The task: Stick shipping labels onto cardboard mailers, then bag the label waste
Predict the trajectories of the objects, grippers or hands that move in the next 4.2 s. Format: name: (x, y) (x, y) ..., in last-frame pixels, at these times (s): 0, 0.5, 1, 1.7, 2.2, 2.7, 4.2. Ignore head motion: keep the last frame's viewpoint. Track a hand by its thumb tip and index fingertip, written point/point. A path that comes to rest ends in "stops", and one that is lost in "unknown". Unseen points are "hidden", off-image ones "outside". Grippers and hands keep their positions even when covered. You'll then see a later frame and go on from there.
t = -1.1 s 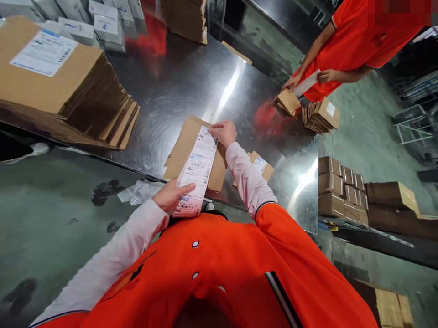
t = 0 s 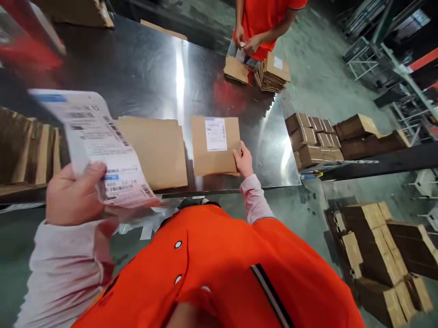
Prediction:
strip of white shipping labels: (99, 150) (156, 182) (151, 177) (138, 210) (117, 185) (86, 151) (156, 176)
flat brown cardboard mailer: (216, 145) (225, 152) stops
flat brown cardboard mailer: (153, 153) (153, 153) (153, 153) (153, 153) (146, 187) (177, 154) hidden
left hand: (113, 165)/(115, 157) (144, 179)/(141, 178) (158, 189)/(159, 182) (134, 226)/(135, 229) unknown
right hand: (224, 151)/(235, 140) (149, 178)/(150, 168) (147, 137)/(151, 136) (139, 153)/(135, 136) (168, 208)/(154, 208) (207, 155)/(206, 148) (152, 123)/(159, 126)

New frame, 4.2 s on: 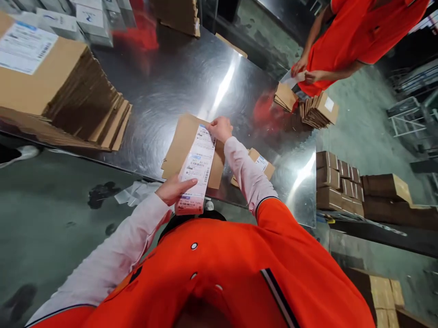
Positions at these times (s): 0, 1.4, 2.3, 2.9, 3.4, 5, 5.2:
strip of white shipping labels: (195, 173) (174, 158) (195, 179) (191, 181) (153, 165) (173, 171) (167, 170)
flat brown cardboard mailer: (190, 149) (255, 173) (256, 170) (256, 170) (256, 170) hidden hidden
flat brown cardboard mailer: hidden (195, 149) (195, 149) (195, 149) (197, 158) (252, 168) (257, 172)
left hand: (202, 180)/(199, 176) (184, 164)/(183, 159) (203, 179)/(198, 176) (189, 210)/(185, 207) (149, 165)/(136, 159) (169, 194)/(163, 192) (167, 197)/(160, 195)
right hand: (206, 126)/(210, 129) (245, 177)/(259, 165) (200, 149)/(203, 149) (199, 135)/(201, 122) (183, 170)/(179, 152) (240, 172)/(241, 164) (231, 175)/(228, 175)

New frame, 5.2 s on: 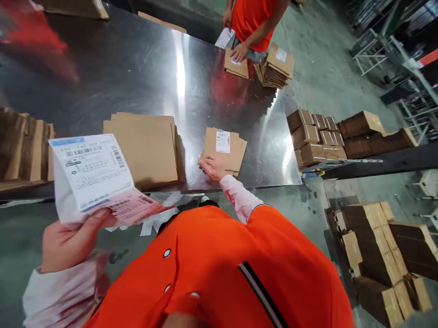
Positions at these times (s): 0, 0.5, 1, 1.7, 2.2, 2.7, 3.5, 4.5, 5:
strip of white shipping labels: (99, 180) (151, 190) (149, 183) (147, 201) (120, 152) (127, 162) (141, 179) (121, 195) (123, 152)
flat brown cardboard mailer: (144, 150) (144, 150) (144, 150) (144, 150) (150, 151) (219, 142) (218, 148) stops
left hand: (110, 208)/(106, 209) (136, 185)/(134, 181) (155, 183)/(153, 179) (148, 213)/(151, 213) (112, 164)/(115, 166) unknown
right hand: (196, 162)/(195, 163) (142, 190)/(147, 179) (140, 155)/(146, 155) (134, 141)/(126, 124) (171, 160)/(177, 150) (227, 146)/(234, 140) (137, 168)/(136, 169) (135, 139)/(133, 123) (170, 158)/(177, 150)

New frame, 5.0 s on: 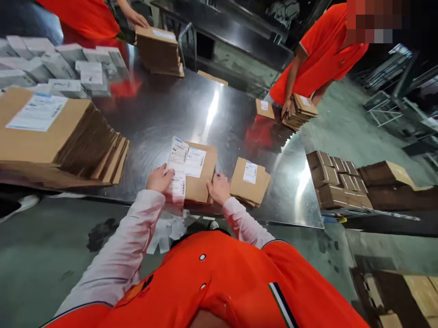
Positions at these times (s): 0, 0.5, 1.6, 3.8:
strip of white shipping labels: (177, 170) (175, 170) (187, 188) (200, 182)
flat brown cardboard mailer: (194, 171) hidden (247, 176) hidden
flat brown cardboard mailer: hidden (192, 171) (192, 171) (249, 185)
left hand: (172, 170)/(173, 169) (179, 180)/(172, 175) (191, 190)/(189, 189) (200, 189)/(199, 187)

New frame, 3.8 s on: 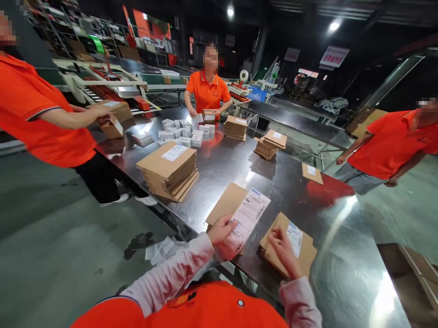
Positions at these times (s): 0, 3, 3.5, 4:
strip of white shipping labels: (243, 221) (238, 226) (232, 232) (228, 224)
right hand: (261, 233)/(262, 230) (248, 224)/(251, 218) (236, 221)/(236, 223) (241, 194)/(244, 196)

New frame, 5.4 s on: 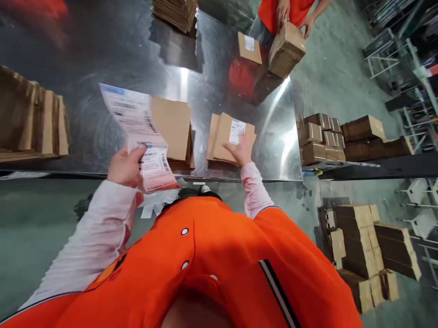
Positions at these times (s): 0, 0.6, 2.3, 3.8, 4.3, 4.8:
strip of white shipping labels: (139, 135) (161, 162) (126, 116) (154, 166) (130, 132) (141, 142)
flat brown cardboard mailer: (168, 128) (168, 128) (225, 127) (229, 138) (229, 138) hidden
flat brown cardboard mailer: hidden hidden (164, 130) (164, 130) (166, 131) (225, 135)
left hand: (149, 150)/(152, 148) (154, 154)/(153, 161) (138, 132)/(142, 133) (159, 176)/(158, 175) (129, 135)/(130, 139) unknown
right hand: (221, 146)/(232, 134) (157, 146)/(159, 147) (237, 135)/(242, 132) (164, 103)/(169, 93) (174, 145)/(174, 138) (234, 140)/(238, 137)

